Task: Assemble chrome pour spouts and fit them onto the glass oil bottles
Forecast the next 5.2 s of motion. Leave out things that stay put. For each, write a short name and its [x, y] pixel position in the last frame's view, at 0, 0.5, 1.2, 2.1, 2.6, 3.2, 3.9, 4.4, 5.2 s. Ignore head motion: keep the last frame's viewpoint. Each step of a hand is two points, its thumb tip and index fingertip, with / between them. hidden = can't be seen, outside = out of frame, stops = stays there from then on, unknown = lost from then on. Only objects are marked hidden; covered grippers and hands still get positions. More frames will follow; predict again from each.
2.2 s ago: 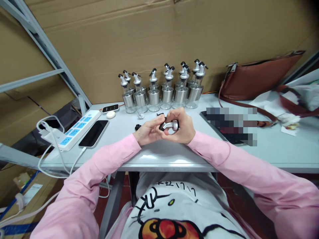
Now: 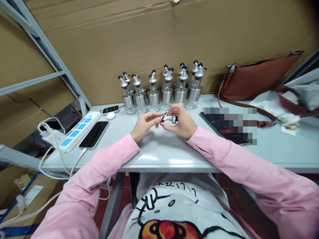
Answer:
left hand: [164, 119]/[165, 115] [161, 122]/[166, 117] [162, 121]/[164, 121] [160, 122]/[157, 125] [163, 119]/[164, 120] [161, 116]/[161, 119] [163, 116]/[161, 121] stops
right hand: [161, 124]/[170, 113] [165, 124]/[165, 118] [164, 125]/[163, 120] [164, 120]/[159, 120] [167, 116]/[164, 114] [161, 118]/[168, 116] [160, 122]/[161, 110] [161, 123]/[163, 111] [160, 126]/[163, 114]

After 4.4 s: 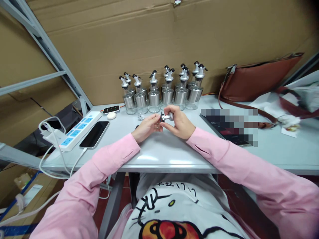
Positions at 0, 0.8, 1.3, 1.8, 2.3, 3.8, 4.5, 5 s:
chrome pour spout with black stopper: [167, 117] [167, 119] [168, 124] [165, 129] [167, 119] [168, 124] [169, 122] [170, 119]
small black spout lever: [162, 118] [162, 121] [161, 126] [161, 132] [161, 121] stops
left hand: [163, 115]/[161, 120] [164, 118]/[160, 121] [163, 120]/[165, 122] [161, 125]/[164, 129] [163, 115]/[160, 118] [163, 121]/[165, 120] [161, 119]/[159, 119] [163, 120]/[161, 118]
right hand: [161, 123]/[164, 111] [161, 126]/[164, 114] [161, 130]/[169, 121] [161, 137]/[173, 133] [158, 125]/[162, 117] [160, 119]/[165, 125] [162, 117]/[168, 117] [161, 121]/[164, 119]

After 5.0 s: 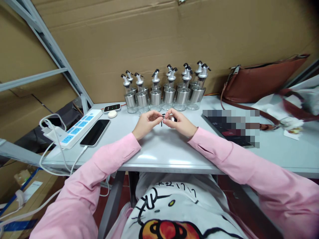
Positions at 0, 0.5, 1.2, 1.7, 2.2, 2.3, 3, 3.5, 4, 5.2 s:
chrome pour spout with black stopper: [171, 119] [171, 118] [171, 119] [169, 125] stops
small black spout lever: [161, 123] [163, 124] [164, 124] [164, 129] [165, 128] [164, 128] [165, 125] [165, 126] hidden hidden
left hand: [165, 120]/[162, 118] [166, 120]/[163, 119] [166, 120]/[164, 118] [166, 124]/[164, 125] [167, 122]/[162, 124] [168, 123]/[162, 125] [167, 120]/[162, 121] [169, 122]/[162, 121] stops
right hand: [162, 121]/[165, 119] [163, 119]/[167, 117] [163, 120]/[167, 117] [166, 122]/[167, 117] [163, 117]/[167, 115] [162, 118]/[167, 116] [166, 115]/[171, 112] [165, 116]/[170, 113] [161, 122]/[167, 117] [161, 127]/[163, 115]

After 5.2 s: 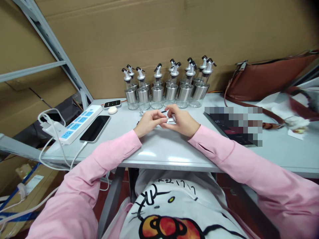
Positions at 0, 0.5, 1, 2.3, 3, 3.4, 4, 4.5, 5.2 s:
chrome pour spout with black stopper: [170, 120] [170, 121] [169, 126] [173, 116] [173, 115] [173, 115] [172, 117] [174, 116] [174, 114]
left hand: [169, 120]/[165, 120] [169, 122]/[164, 121] [167, 128]/[163, 128] [165, 113]/[164, 112] [166, 115]/[167, 111] [166, 115]/[167, 111] [168, 117]/[168, 114] [168, 118]/[170, 115] [166, 113]/[167, 111]
right hand: [162, 124]/[164, 112] [163, 126]/[164, 113] [163, 131]/[161, 120] [164, 118]/[172, 107] [164, 121]/[172, 107] [165, 120]/[173, 106] [164, 122]/[171, 108] [162, 122]/[173, 105] [168, 118]/[174, 106]

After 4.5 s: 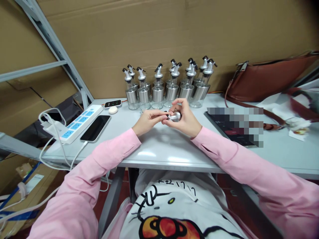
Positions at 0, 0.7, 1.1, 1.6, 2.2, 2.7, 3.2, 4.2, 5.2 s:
chrome pour spout with black stopper: [175, 116] [175, 114] [175, 115] [173, 117] [174, 118] [173, 117] [180, 109] hidden [180, 87]
small black spout lever: [168, 116] [166, 117] [167, 117] [166, 116] [165, 116] [166, 113] [174, 105] hidden hidden
left hand: [169, 118]/[171, 116] [167, 113]/[167, 111] [168, 116]/[167, 112] [167, 119]/[167, 113] [168, 120]/[166, 115] [167, 116]/[168, 110] [170, 128]/[170, 111] [171, 136]/[172, 121] [175, 133]/[170, 113]
right hand: [162, 122]/[174, 105] [169, 118]/[174, 106] [168, 120]/[173, 107] [165, 123]/[173, 107] [167, 124]/[172, 109] [163, 122]/[165, 107] [169, 111]/[171, 103] [153, 72]/[156, 73] [170, 96]/[164, 92]

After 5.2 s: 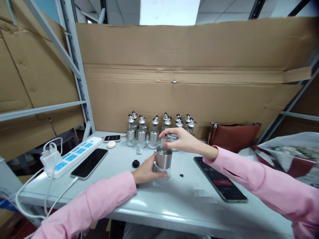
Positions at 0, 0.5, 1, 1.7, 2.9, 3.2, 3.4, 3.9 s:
chrome pour spout with black stopper: [171, 137] [174, 132] [169, 141] [167, 142] [158, 122] [156, 118] stops
small black spout lever: hidden hidden [170, 134] [168, 137] [158, 119] [156, 116] stops
glass oil bottle with steel sleeve: [163, 159] [164, 166] [165, 165] [164, 165] [157, 138] [155, 132] stops
bare chrome spout body: [139, 151] [139, 151] [139, 151] [139, 151] [139, 151] [139, 151] [138, 151] [152, 151]
left hand: [168, 177]/[164, 155] [168, 182]/[165, 159] [168, 183]/[166, 160] [168, 183]/[166, 160] [140, 144]/[139, 145] [143, 148]/[137, 148] [143, 152]/[138, 150] [149, 154]/[149, 153]
right hand: [164, 143]/[159, 139] [166, 132]/[161, 134] [163, 135]/[168, 134] [161, 146]/[165, 137] [153, 128]/[150, 117] [164, 136]/[163, 128] [176, 141]/[171, 144] [171, 150]/[167, 152]

